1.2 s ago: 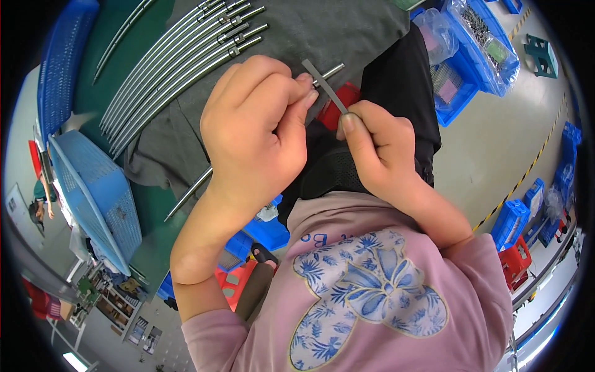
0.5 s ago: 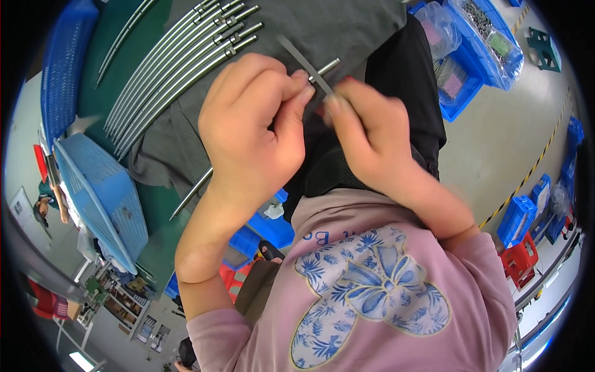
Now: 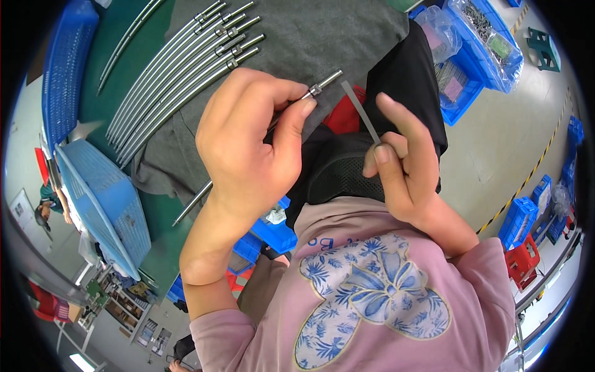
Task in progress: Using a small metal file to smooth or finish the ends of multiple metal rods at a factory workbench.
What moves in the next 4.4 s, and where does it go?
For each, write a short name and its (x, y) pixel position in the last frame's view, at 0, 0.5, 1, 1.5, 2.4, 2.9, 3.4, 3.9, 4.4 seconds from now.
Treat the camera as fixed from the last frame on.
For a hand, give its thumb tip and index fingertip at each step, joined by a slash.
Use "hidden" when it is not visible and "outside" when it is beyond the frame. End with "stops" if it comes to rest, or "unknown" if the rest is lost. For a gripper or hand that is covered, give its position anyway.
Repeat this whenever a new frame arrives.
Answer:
steel rod with collar: (313, 91) (317, 89) (317, 88) (318, 89) (322, 90) (317, 89) (319, 91) (320, 91) (338, 118)
small flat metal file: (363, 114) (349, 107) (319, 77) (318, 71) (343, 112) (355, 119) (328, 91) (345, 109) (351, 67)
left hand: (302, 101)/(296, 95) (302, 95)/(300, 91) (308, 102)/(302, 102) (309, 105)/(304, 102) (309, 103)/(301, 106) (304, 100)/(297, 95) (309, 103)/(301, 103) (310, 103)/(301, 103) (319, 126)/(314, 121)
right hand: (380, 146)/(372, 105) (376, 164)/(350, 116) (361, 153)/(327, 92) (382, 150)/(334, 93) (369, 160)/(347, 118) (383, 156)/(360, 124) (359, 145)/(328, 97) (377, 156)/(352, 115) (338, 119)/(342, 118)

